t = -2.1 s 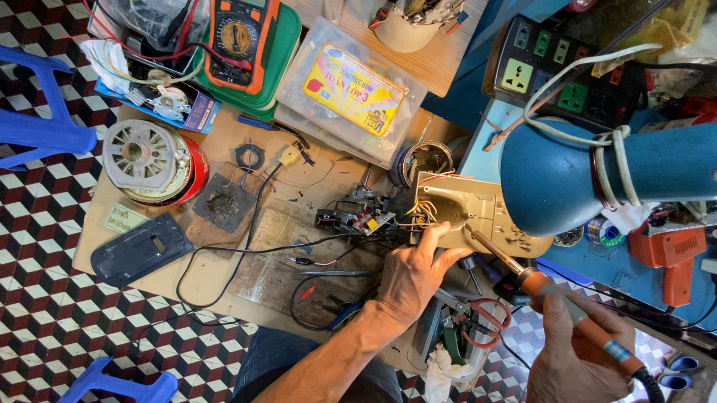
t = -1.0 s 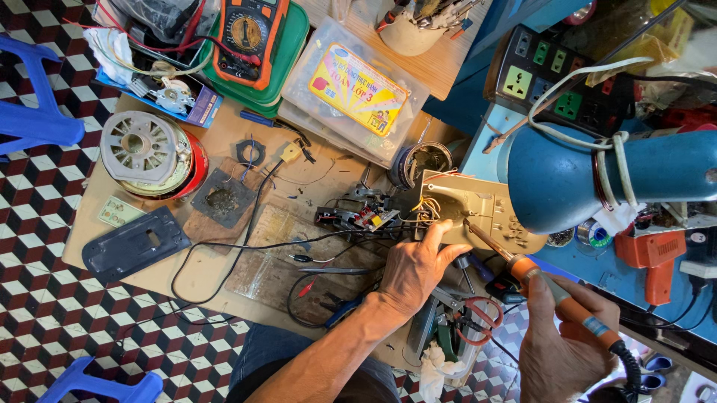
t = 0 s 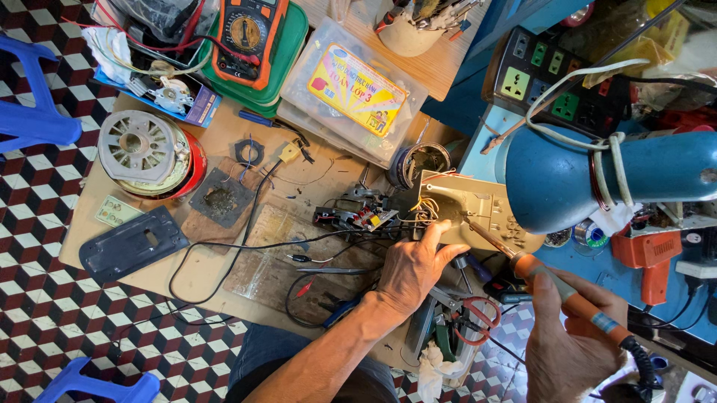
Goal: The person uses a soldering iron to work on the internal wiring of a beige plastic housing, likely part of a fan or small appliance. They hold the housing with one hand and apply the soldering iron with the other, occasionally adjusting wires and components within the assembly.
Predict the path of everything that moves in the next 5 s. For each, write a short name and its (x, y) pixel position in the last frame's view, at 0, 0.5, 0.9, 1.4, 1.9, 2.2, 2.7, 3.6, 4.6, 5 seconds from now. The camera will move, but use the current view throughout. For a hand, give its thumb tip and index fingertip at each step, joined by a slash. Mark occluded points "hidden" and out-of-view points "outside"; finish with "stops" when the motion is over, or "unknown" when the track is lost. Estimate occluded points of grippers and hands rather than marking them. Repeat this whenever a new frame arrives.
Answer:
orange-handled soldering iron: (538, 275) (536, 269) (540, 268) (564, 273) (553, 257) (554, 259) (556, 257) (551, 255) (550, 258) (562, 263)
right hand: (544, 275)/(564, 282) (540, 270)/(560, 276) (545, 270)/(565, 276) (575, 274)/(598, 278) (563, 257)/(580, 259) (563, 258)/(582, 263) (569, 256)/(585, 258) (561, 256)/(581, 260) (563, 259)/(579, 263) (578, 268)/(593, 269)

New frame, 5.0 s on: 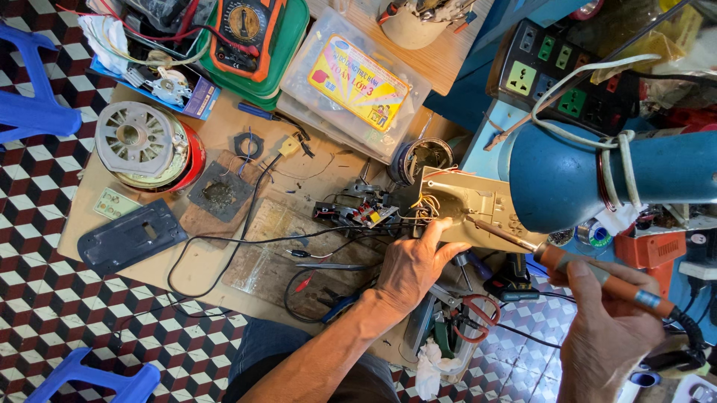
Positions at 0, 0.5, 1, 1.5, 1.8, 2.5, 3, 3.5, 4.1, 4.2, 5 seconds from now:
orange-handled soldering iron: (563, 262) (575, 269) (562, 255) (559, 260) (557, 261) (551, 266) (529, 276) (507, 281) (510, 279) (512, 278) (532, 280)
right hand: (579, 267)/(595, 269) (592, 281)/(609, 279) (578, 256)/(593, 259) (570, 261)/(592, 266) (570, 266)/(590, 270) (561, 264)/(582, 271) (531, 272)/(554, 282) (501, 280)/(525, 282) (506, 280)/(524, 282) (509, 280)/(530, 284) (538, 281)/(562, 296)

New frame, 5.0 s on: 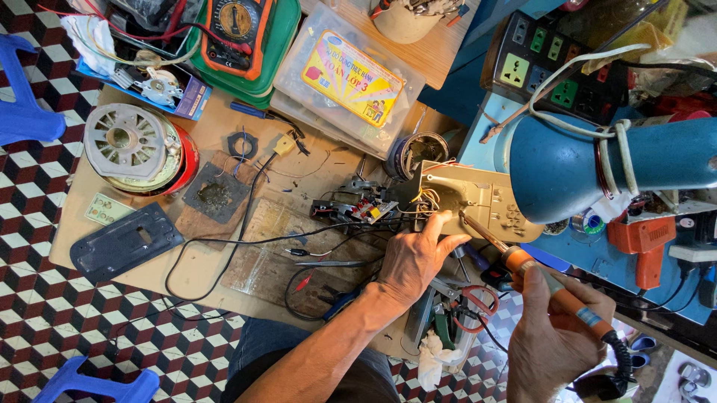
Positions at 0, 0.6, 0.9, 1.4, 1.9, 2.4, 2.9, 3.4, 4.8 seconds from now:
orange-handled soldering iron: (530, 270) (552, 271) (540, 269) (549, 268) (553, 263) (556, 261) (542, 270) (538, 272) (525, 279)
right hand: (536, 270)/(559, 284) (562, 272)/(581, 282) (554, 273)/(570, 282) (569, 274)/(576, 275) (572, 268)/(580, 274) (573, 262)/(577, 265) (556, 271)/(571, 281) (549, 273)/(569, 285) (530, 277)/(551, 289)

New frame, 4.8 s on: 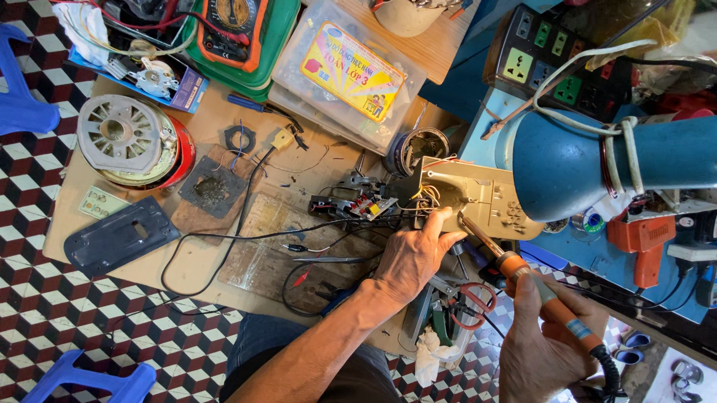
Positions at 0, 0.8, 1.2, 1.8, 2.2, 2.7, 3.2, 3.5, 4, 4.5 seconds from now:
orange-handled soldering iron: (524, 276) (542, 278) (543, 271) (554, 245) (558, 246) (557, 249) (563, 250) (560, 231) (581, 233) (635, 261)
beige plastic appliance housing: (477, 198) (477, 198) (475, 198) (473, 199) (472, 200) (468, 200) (470, 199) (470, 196) (470, 196) (463, 189)
left hand: (460, 235)/(447, 210) (459, 236)/(447, 211) (457, 238)/(446, 212) (455, 238)/(443, 211) (454, 239)/(443, 213) (448, 238)/(437, 210) (433, 226)/(424, 202) (427, 216)/(420, 193) (426, 219)/(421, 194) (407, 197)/(402, 173)
right hand: (529, 275)/(550, 287) (556, 284)/(571, 290) (565, 278)/(567, 281) (577, 246)/(575, 246) (581, 248)/(581, 250) (581, 251)/(586, 249) (579, 255)/(592, 249) (573, 238)/(585, 227) (599, 246)/(617, 225) (666, 272)/(672, 264)

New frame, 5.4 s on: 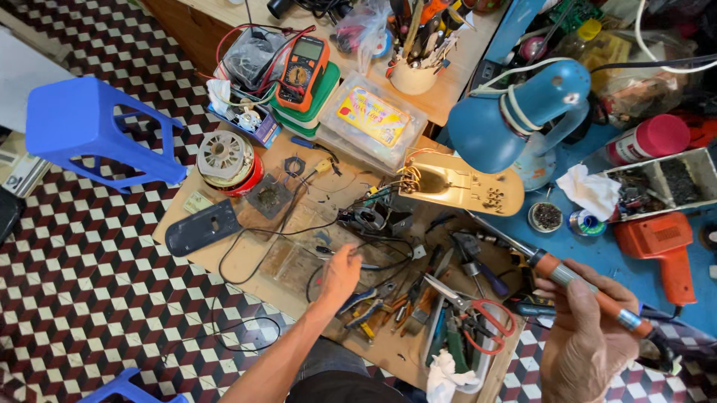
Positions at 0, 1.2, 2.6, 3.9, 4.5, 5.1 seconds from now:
orange-handled soldering iron: (557, 271) (560, 300) (550, 278) (534, 252) (535, 246) (529, 251)
beige plastic appliance housing: (459, 185) (461, 193) (439, 201) (456, 198) (465, 175) (461, 180)
left hand: (360, 256)/(355, 244) (438, 217)/(407, 196) (404, 215)/(395, 199) (399, 236)/(388, 221) (434, 240)/(411, 208) (436, 236)/(420, 221)
right hand: (578, 285)/(588, 277) (585, 324)/(592, 328) (574, 291)/(580, 291) (556, 253)/(560, 254) (557, 246)/(562, 244) (551, 253)/(557, 249)

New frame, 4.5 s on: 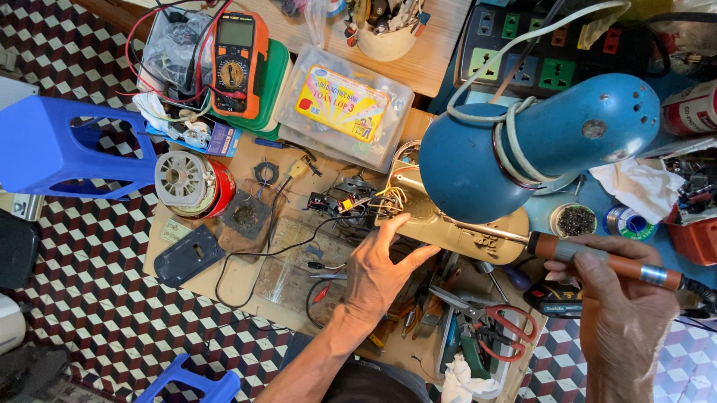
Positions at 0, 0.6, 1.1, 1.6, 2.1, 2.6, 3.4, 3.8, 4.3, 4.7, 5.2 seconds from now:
orange-handled soldering iron: (559, 250) (551, 257) (554, 248) (565, 237) (555, 236) (558, 223) (550, 221) (551, 216) (558, 213) (554, 214) (553, 210)
left hand: (434, 251)/(404, 215) (437, 245)/(416, 228) (435, 241)/(419, 226) (436, 238)/(420, 225) (441, 238)/(420, 223) stops
right hand: (587, 254)/(594, 244) (579, 262)/(587, 253) (579, 253)/(584, 247) (590, 239)/(599, 235) (576, 256)/(591, 231) (582, 235)/(602, 212) (572, 232)/(588, 209) (572, 229)/(589, 202) (586, 225)/(599, 206) (579, 226)/(598, 205) (574, 223)/(593, 195)

